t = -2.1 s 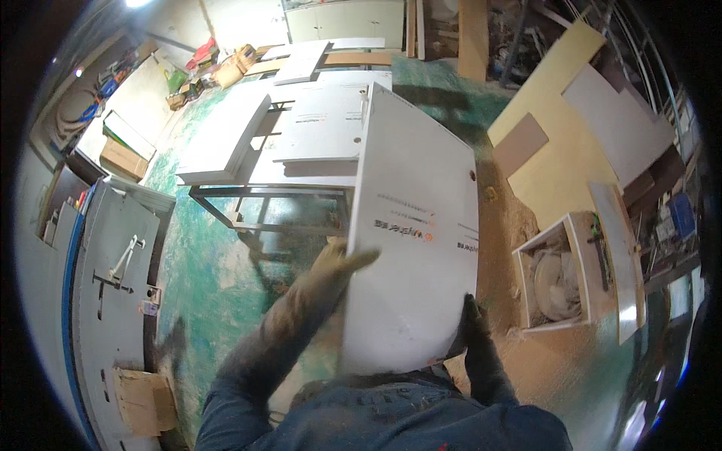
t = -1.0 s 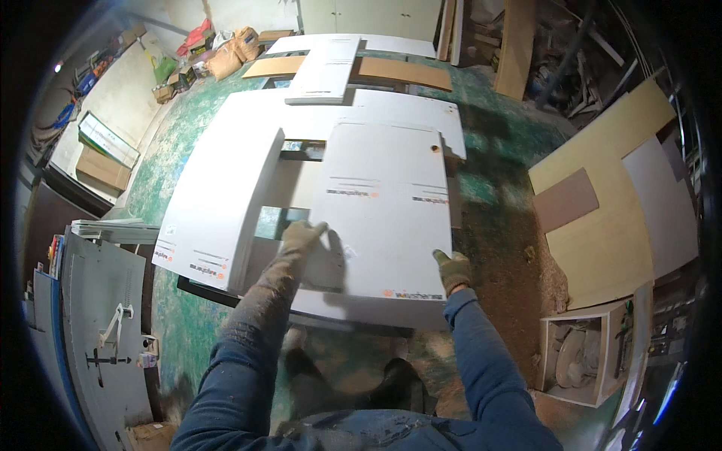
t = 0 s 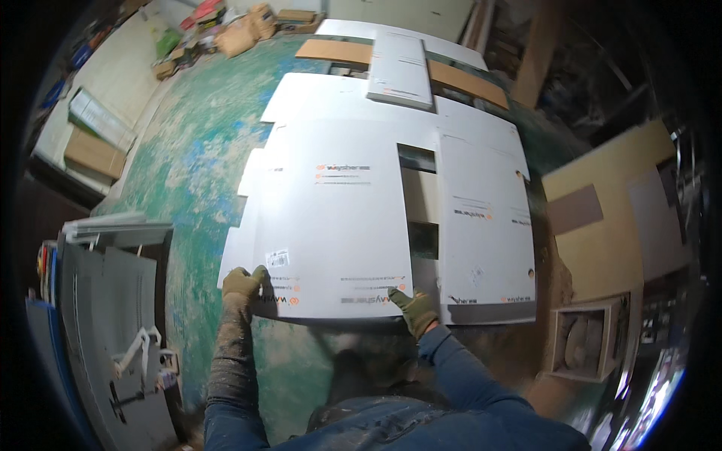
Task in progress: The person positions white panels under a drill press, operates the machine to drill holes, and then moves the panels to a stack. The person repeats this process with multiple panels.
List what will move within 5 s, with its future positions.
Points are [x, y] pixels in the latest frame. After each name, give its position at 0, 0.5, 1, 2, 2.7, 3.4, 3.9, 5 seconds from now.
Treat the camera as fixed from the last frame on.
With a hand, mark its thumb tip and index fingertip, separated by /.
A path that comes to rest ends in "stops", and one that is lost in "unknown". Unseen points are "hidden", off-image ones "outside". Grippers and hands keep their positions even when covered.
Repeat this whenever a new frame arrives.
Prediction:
white printed panel: [327, 214] [424, 215] [569, 375] [637, 345] [621, 306] [616, 298] [612, 298] [610, 378]
left hand: [262, 271]/[247, 278] [341, 255]/[338, 245] [513, 316]/[526, 297] [605, 326]/[606, 313] [620, 324]/[616, 322] [613, 315]/[608, 315] [610, 313]/[604, 314] [604, 383]/[602, 386]
right hand: [394, 295]/[392, 288] [481, 333]/[492, 322] outside [611, 427]/[609, 427] [626, 345]/[624, 345] [623, 350]/[625, 349] [612, 392]/[610, 398] [587, 421]/[583, 424]

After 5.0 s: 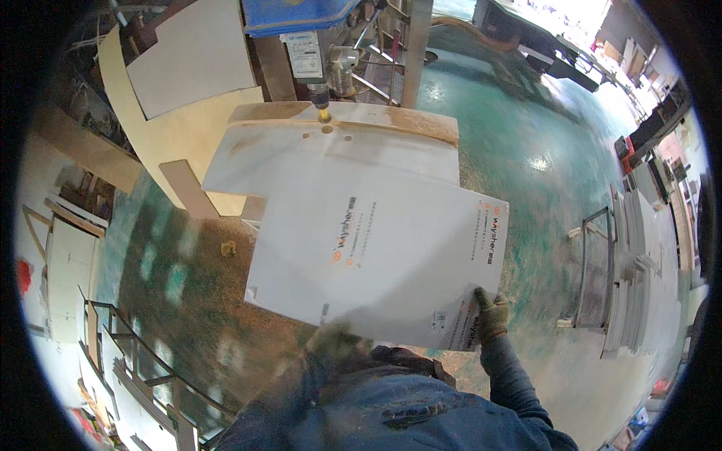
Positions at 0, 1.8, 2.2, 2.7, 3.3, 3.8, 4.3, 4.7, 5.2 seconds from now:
white printed panel: [378, 254] [383, 191] [385, 191] [383, 192] [379, 187] [374, 180] [372, 186] stops
drill press feed handle with black knob: [368, 27] hidden hidden hidden hidden [392, 30] [361, 72] [376, 80] [378, 95]
left hand: [347, 319]/[365, 311] [316, 196]/[305, 170] [325, 189]/[311, 164] [330, 180]/[313, 155] stops
right hand: [477, 296]/[481, 297] [500, 256]/[500, 259] [502, 258]/[502, 259] [497, 259]/[498, 261] [459, 69]/[465, 56] [385, 40]/[396, 45] [368, 87]/[372, 95] [381, 97]/[384, 103] [376, 109]/[377, 105]

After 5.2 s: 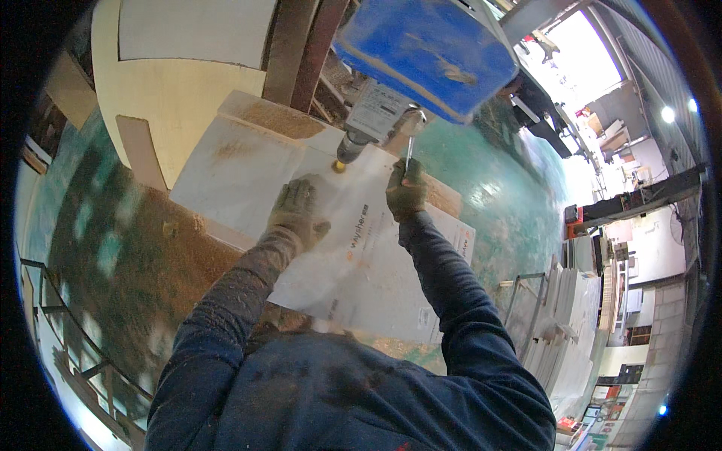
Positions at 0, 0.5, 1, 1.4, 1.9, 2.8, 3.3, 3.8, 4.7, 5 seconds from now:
white printed panel: [368, 246] [364, 246] [372, 245] [363, 242] [298, 225] [258, 202] [260, 202] [265, 202] [254, 207] [250, 209]
drill press feed handle with black knob: [408, 158] [427, 148] [466, 102] [466, 102] [466, 102] [466, 102] [466, 102] [466, 102] [488, 101] [426, 144]
left hand: [324, 224]/[309, 185] [320, 220]/[306, 183] [318, 220]/[305, 183] [312, 215]/[298, 179] [314, 219]/[306, 189] [254, 192]/[245, 161] [258, 193]/[249, 164] unknown
right hand: [396, 167]/[399, 163] [431, 149]/[436, 138] [459, 315]/[465, 314] [444, 318]/[436, 317] [377, 299]/[365, 304] [296, 277]/[289, 279] [298, 283]/[291, 284] [305, 282]/[300, 288] [473, 107]/[481, 96] [430, 163]/[436, 171]

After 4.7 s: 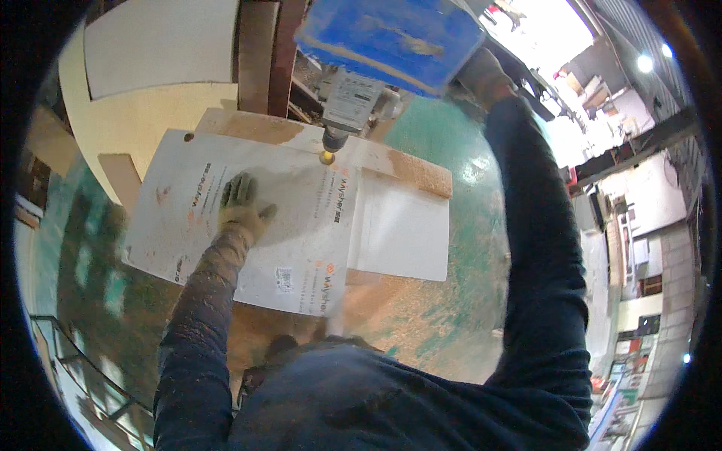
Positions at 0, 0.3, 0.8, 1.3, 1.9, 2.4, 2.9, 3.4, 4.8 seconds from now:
white printed panel: [246, 220] [242, 223] [245, 218] [241, 222] [240, 222] [232, 224] [231, 219] [210, 304] outside
drill press feed handle with black knob: [460, 74] [405, 126] [407, 135] [392, 141] hidden hidden outside outside hidden
left hand: [271, 208]/[250, 179] [273, 210]/[253, 181] [270, 208]/[251, 179] [270, 209]/[254, 179] [270, 207]/[254, 179] [248, 226]/[236, 203] [253, 281]/[258, 273] [194, 341]/[188, 320] outside
right hand: [446, 83]/[452, 71] [412, 145]/[419, 152] [398, 150]/[400, 159] [384, 155]/[385, 155] [435, 126]/[440, 112] [310, 248]/[317, 219] [325, 246]/[331, 216] [295, 334]/[297, 299] outside/[296, 446]

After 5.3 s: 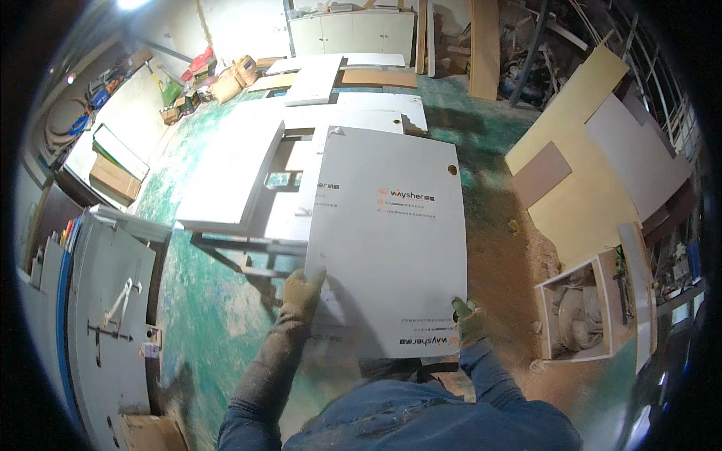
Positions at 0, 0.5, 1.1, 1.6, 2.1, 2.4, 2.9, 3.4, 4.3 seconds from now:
white printed panel: [387, 239] [360, 163] [348, 149] [348, 149] [348, 149] [348, 149] [348, 149] [348, 149] hidden
white printed panel: [231, 169] [231, 169] [231, 169] [238, 179] [236, 172] [247, 170] [341, 130] [573, 294] [572, 370]
left hand: [323, 269]/[314, 279] [315, 175]/[307, 189] [208, 204]/[195, 201] [201, 207]/[193, 214] [208, 188]/[209, 185] [217, 197]/[216, 211] [235, 153]/[239, 152] [346, 232]/[370, 241] [554, 278]/[550, 275]
right hand: [455, 301]/[459, 312] [413, 196]/[421, 205] [301, 225]/[309, 225] [258, 234]/[281, 242] [264, 211]/[287, 221] [259, 206]/[281, 210] [315, 280]/[331, 260] [439, 414]/[453, 392] outside

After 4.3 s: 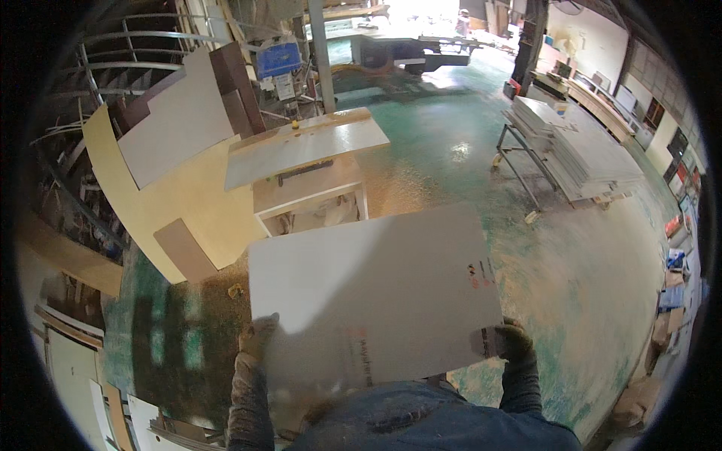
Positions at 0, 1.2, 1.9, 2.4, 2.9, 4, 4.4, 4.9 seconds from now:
white printed panel: [372, 299] [348, 192] [343, 235] [351, 180] [339, 149] [329, 149] stops
left hand: [273, 321]/[270, 320] [278, 220]/[277, 232] [270, 225]/[267, 235] [291, 200]/[284, 214] [308, 178]/[291, 170] [307, 168]/[290, 161] [306, 168]/[289, 162] [307, 161]/[289, 156]
right hand: [498, 326]/[490, 322] [427, 197]/[434, 204] [352, 140]/[351, 132] [441, 196]/[441, 199] [431, 164]/[434, 171] stops

